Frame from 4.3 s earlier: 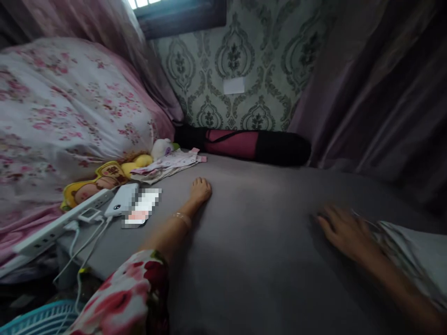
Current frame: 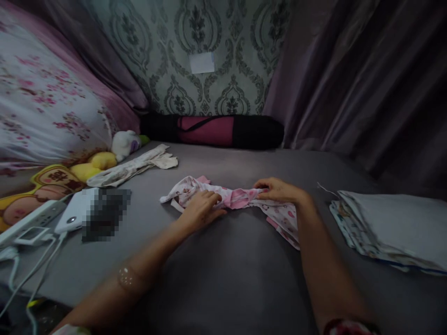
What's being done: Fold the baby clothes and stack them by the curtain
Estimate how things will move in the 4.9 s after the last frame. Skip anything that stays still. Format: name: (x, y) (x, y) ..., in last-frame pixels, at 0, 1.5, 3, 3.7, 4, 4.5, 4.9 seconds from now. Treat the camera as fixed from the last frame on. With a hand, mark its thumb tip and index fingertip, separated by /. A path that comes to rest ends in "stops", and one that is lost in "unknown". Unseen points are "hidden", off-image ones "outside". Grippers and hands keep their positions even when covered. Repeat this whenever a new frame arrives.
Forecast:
pink heart-print baby shirt: (234, 199) (239, 147) (242, 150) (230, 160) (222, 193) (233, 245) (226, 235)
left hand: (225, 210)/(220, 203) (188, 85)/(192, 95) (207, 111)/(211, 117) (169, 105)/(174, 91) (93, 64)/(113, 53) (205, 178)/(206, 181) (203, 175)/(205, 176)
right hand: (259, 198)/(254, 194) (287, 93)/(281, 102) (272, 106)/(273, 116) (307, 105)/(301, 105) (381, 52)/(354, 65) (260, 183)/(263, 186) (254, 180)/(258, 181)

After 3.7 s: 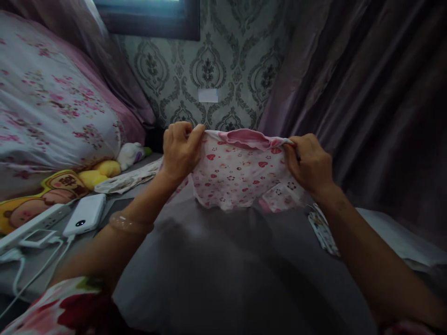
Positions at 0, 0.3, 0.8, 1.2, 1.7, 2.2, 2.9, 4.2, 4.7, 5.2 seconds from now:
pink heart-print baby shirt: (237, 175) (239, 194) (231, 249) (223, 242) (223, 221) (221, 217) (223, 213) (227, 207) (229, 202) (225, 209)
left hand: (200, 136)/(203, 127) (186, 125)/(188, 115) (207, 189)/(207, 192) (204, 187)/(205, 188) (209, 176)/(207, 178) (216, 177)/(214, 177) (229, 179)/(229, 179) (250, 191)/(248, 185) (253, 193)/(249, 184) (255, 194)/(253, 186)
right hand: (286, 146)/(283, 143) (310, 137)/(304, 135) (254, 195)/(256, 198) (248, 193)/(251, 194) (244, 183)/(247, 184) (237, 180)/(237, 178) (267, 191)/(268, 196) (293, 201)/(297, 206) (297, 185)/(299, 184) (305, 196)/(303, 193)

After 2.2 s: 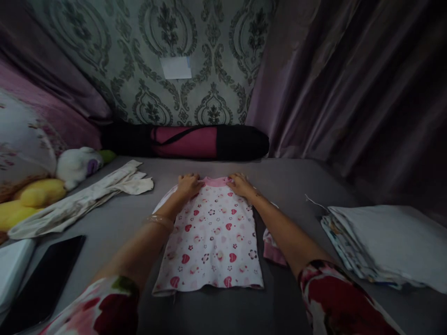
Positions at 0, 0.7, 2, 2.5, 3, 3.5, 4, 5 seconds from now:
left hand: (202, 181)/(199, 181) (218, 184)/(219, 182) (246, 195)/(244, 186) (251, 198)/(244, 185) (253, 200)/(249, 187) (252, 200)/(249, 189) (250, 200)/(249, 189) (198, 211)/(200, 199)
right hand: (229, 182)/(229, 179) (267, 194)/(270, 200) (301, 203)/(305, 206) (307, 184)/(310, 183) (314, 193)/(311, 189) (276, 191)/(274, 188) (255, 194)/(260, 188) (287, 192)/(293, 190)

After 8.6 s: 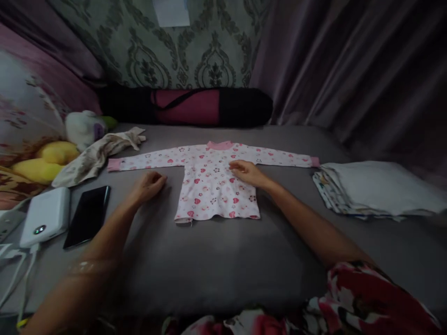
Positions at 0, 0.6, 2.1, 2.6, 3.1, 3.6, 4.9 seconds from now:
pink heart-print baby shirt: (218, 181) (221, 181) (219, 178) (219, 178) (218, 183) (220, 182) (210, 186)
left hand: (167, 178)/(164, 183) (189, 215)/(185, 203) (175, 188)/(175, 191) (169, 196)/(174, 193) (161, 213)/(163, 207) (165, 217)/(166, 213) (162, 218)/(167, 221)
right hand: (233, 171)/(226, 165) (256, 217)/(248, 199) (261, 210)/(254, 200) (266, 207)/(258, 196) (268, 212)/(252, 202) (257, 207)/(251, 209) (177, 163)/(179, 160)

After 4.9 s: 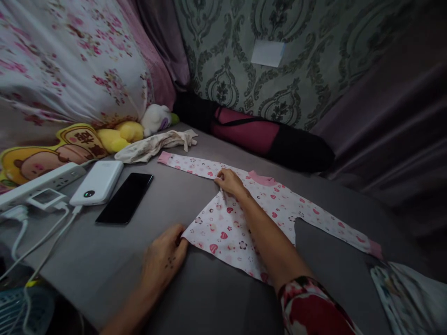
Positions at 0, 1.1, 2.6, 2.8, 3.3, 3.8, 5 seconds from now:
pink heart-print baby shirt: (244, 223) (246, 226) (255, 225) stops
left hand: (186, 236)/(187, 240) (181, 238)/(176, 248) (231, 231)/(232, 213) (223, 229)/(225, 210) (245, 215)/(242, 210) (255, 189)/(256, 180) (244, 192)/(240, 180)
right hand: (216, 179)/(217, 177) (230, 186)/(230, 178) (259, 231)/(264, 215) (268, 248)/(268, 228) (276, 234)/(271, 230) (263, 193)/(266, 184) (282, 260)/(281, 234)

